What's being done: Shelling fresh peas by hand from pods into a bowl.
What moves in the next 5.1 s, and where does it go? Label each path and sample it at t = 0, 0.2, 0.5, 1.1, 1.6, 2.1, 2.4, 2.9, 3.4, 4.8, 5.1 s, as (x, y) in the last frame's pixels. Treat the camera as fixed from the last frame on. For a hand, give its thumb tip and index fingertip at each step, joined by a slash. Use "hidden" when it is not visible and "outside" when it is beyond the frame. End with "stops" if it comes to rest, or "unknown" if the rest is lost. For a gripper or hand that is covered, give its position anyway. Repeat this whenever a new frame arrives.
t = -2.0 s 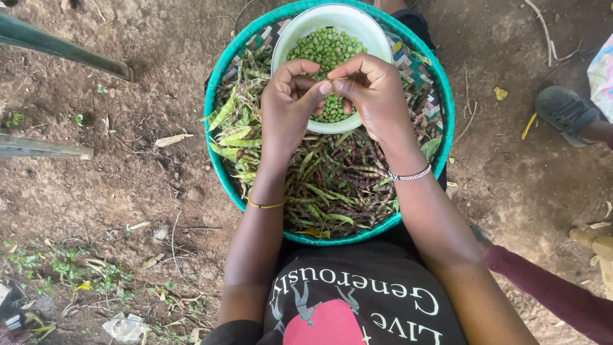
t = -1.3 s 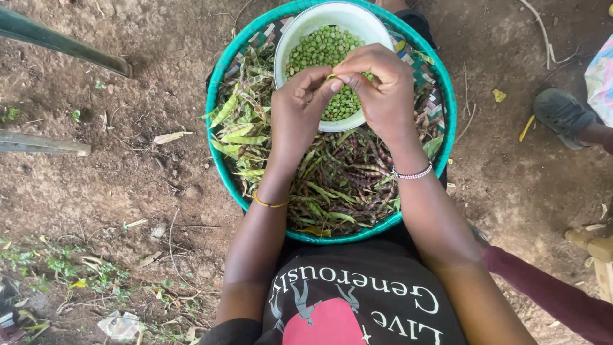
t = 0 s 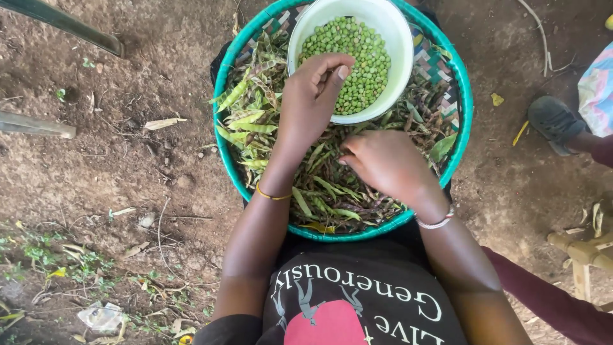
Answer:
purple mottled pea pod: hidden hidden hidden hidden hidden hidden hidden (365, 159) (373, 128) hidden hidden
short green pea pod: hidden hidden hidden hidden hidden hidden hidden hidden (394, 157) (357, 82) (359, 89)
left hand: (343, 70)/(353, 62) (345, 72)/(353, 62) (342, 74)/(351, 64) (346, 81)/(355, 72) (346, 80)/(354, 73) (347, 82)/(354, 76) (345, 82)/(352, 77) (346, 84)/(354, 77) (375, 132)/(386, 126) (346, 82)/(353, 110) (347, 84)/(350, 114)
right hand: (342, 160)/(359, 161) (339, 158)/(345, 153) (360, 151)/(346, 148) (336, 186)/(352, 165) (374, 145)/(382, 118) (360, 170)/(353, 171) (367, 171)/(365, 180) (377, 170)/(374, 177) (393, 139)/(379, 140) (363, 67)/(359, 73) (368, 71)/(363, 78)

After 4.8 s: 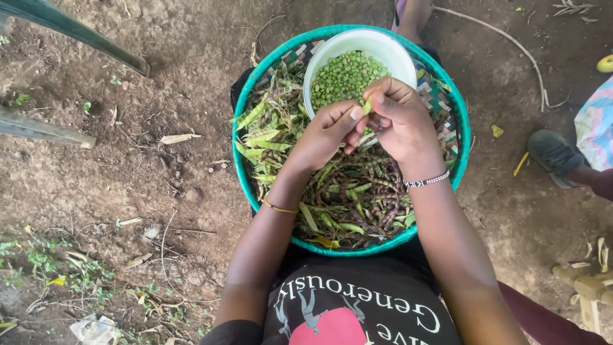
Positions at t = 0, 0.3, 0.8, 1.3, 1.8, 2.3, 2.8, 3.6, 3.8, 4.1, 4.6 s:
purple mottled pea pod: hidden hidden hidden hidden hidden hidden hidden (389, 135) (393, 133) (399, 129) (386, 119)
left hand: (358, 106)/(363, 131) (359, 108)/(360, 134) (352, 102)/(360, 126) (349, 93)/(361, 115) (360, 94)/(368, 97) (358, 82)/(354, 111) (354, 83)/(351, 116) (346, 127)/(317, 152) (316, 154)/(307, 168) (393, 138)/(378, 112) (374, 120)/(376, 116)
right hand: (373, 94)/(369, 100) (378, 98)/(373, 103) (370, 97)/(361, 93) (379, 84)/(365, 86) (377, 85)/(371, 93) (378, 81)/(365, 101) (371, 88)/(351, 95) (402, 72)/(386, 71) (431, 68)/(409, 70) (443, 70)/(415, 73) (439, 79)/(417, 67)

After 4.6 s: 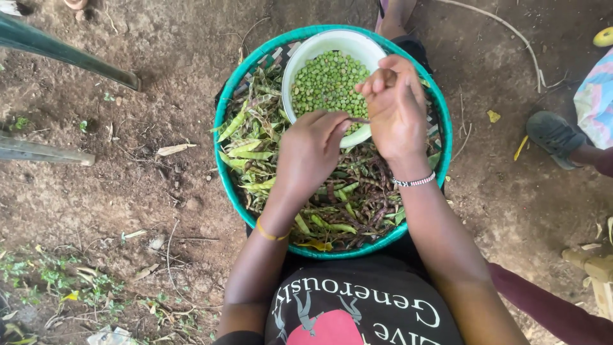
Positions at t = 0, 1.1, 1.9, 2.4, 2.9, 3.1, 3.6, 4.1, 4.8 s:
dark purple pea pod: hidden hidden hidden hidden hidden (366, 194) (337, 190) stops
left hand: (346, 123)/(348, 118) (357, 196)/(340, 191) (347, 202)/(332, 210) (351, 209)/(342, 197) (377, 214)/(367, 191) (365, 211)/(357, 212) (335, 200)/(340, 210) (334, 186)/(337, 176) (333, 198)/(331, 183)
right hand: (404, 77)/(384, 66) (413, 66)/(407, 68) (406, 67)/(403, 69) (409, 66)/(407, 66) (414, 66)/(409, 65) (412, 67)/(410, 65) (340, 187)/(326, 171) (348, 179)/(343, 173) (356, 185)/(351, 178)

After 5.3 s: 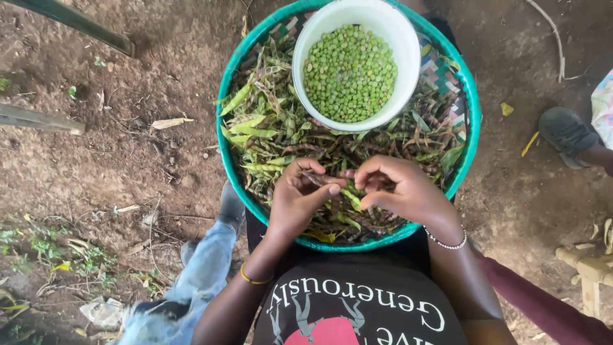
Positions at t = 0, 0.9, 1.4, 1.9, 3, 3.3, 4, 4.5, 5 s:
slender green pea pod: (351, 199) (367, 192) (388, 53) (380, 73) (364, 69) (363, 66) (359, 68) (363, 86) (353, 72)
left hand: (342, 188)/(325, 173) (363, 209)/(360, 190) (383, 78)/(380, 102) (368, 82)/(366, 105) (349, 76)/(357, 67) (350, 76)/(358, 69) (351, 80)/(356, 76) (354, 90)/(362, 85) (351, 88)/(349, 90)
right hand: (353, 202)/(355, 181) (373, 183)/(358, 173) (390, 53)/(382, 61) (388, 71)/(378, 77) (366, 74)/(366, 71) (366, 73)/(363, 70) (361, 78)/(361, 71) (367, 83)/(363, 77) (353, 79)/(355, 73)

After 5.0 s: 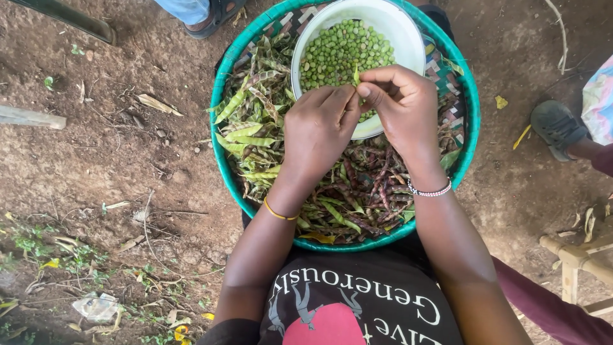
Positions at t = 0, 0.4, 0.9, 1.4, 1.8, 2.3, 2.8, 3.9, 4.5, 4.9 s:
slender green pea pod: (356, 78) (357, 82) (361, 79) (364, 89) (367, 90) (376, 88) (384, 80) (388, 77) (390, 82) (394, 81)
left hand: (354, 95)/(352, 96) (347, 92)/(346, 113) (361, 94)/(356, 94) (350, 93)/(358, 103) (354, 96)/(357, 98) (389, 108)/(368, 110) (350, 82)/(356, 93) (335, 81)/(348, 70) (364, 95)/(370, 93) (354, 105)/(371, 87)
right hand: (356, 86)/(358, 78) (361, 82)/(357, 75) (357, 94)/(367, 75) (365, 83)/(357, 77) (378, 73)/(367, 81) (386, 65)/(373, 79) (383, 108)/(373, 69) (369, 87)/(372, 63) (377, 86)/(376, 73) (400, 77)/(410, 54)

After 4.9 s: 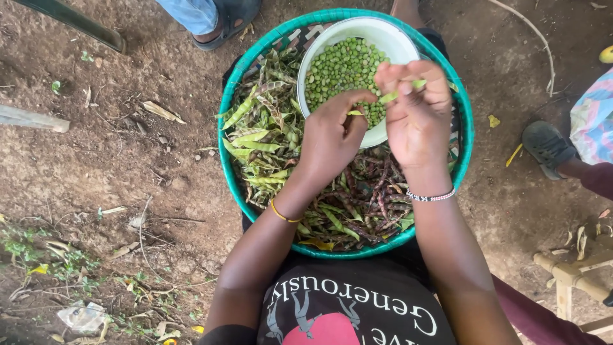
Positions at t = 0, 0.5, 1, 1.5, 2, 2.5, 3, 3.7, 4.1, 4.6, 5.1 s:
slender green pea pod: (395, 94) (364, 124) hidden hidden hidden hidden hidden hidden hidden hidden hidden
plump light green pea pod: hidden hidden hidden hidden (345, 183) (342, 172) (360, 211) (384, 196) (367, 63) (370, 83) (364, 95)
left hand: (357, 115)/(373, 99) (377, 112)/(377, 105) (324, 216)/(291, 194) (349, 203)/(351, 206) (341, 206)/(327, 215) (339, 194)/(342, 184) (333, 199)/(346, 182) (323, 222)/(336, 220) (365, 79)/(355, 55) (363, 96)/(360, 111) (352, 95)/(355, 117)
right hand: (401, 90)/(410, 70) (391, 103)/(371, 80) (440, 86)/(393, 63) (441, 85)/(396, 63) (419, 101)/(388, 75) (352, 208)/(346, 176) (369, 215)/(360, 208) (403, 186)/(406, 167) (394, 44)/(409, 25) (377, 84)/(369, 81) (375, 93)/(363, 90)

